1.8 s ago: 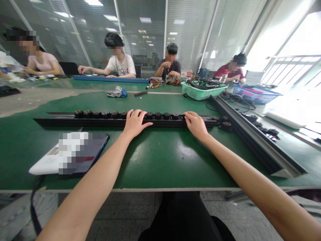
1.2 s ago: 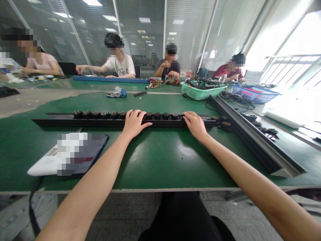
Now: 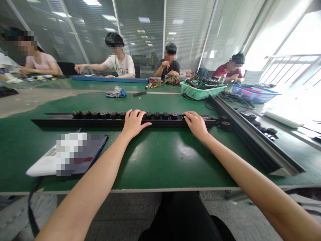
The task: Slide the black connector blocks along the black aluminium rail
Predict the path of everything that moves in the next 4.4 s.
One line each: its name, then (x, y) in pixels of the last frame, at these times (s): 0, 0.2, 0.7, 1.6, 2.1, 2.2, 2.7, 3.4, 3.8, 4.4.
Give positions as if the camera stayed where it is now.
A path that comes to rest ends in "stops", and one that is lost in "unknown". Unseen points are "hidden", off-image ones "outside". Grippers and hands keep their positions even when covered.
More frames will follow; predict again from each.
black connector block: (184, 118) (184, 118) (185, 118) (186, 117) (186, 117) (186, 118) (186, 117) (190, 118) stops

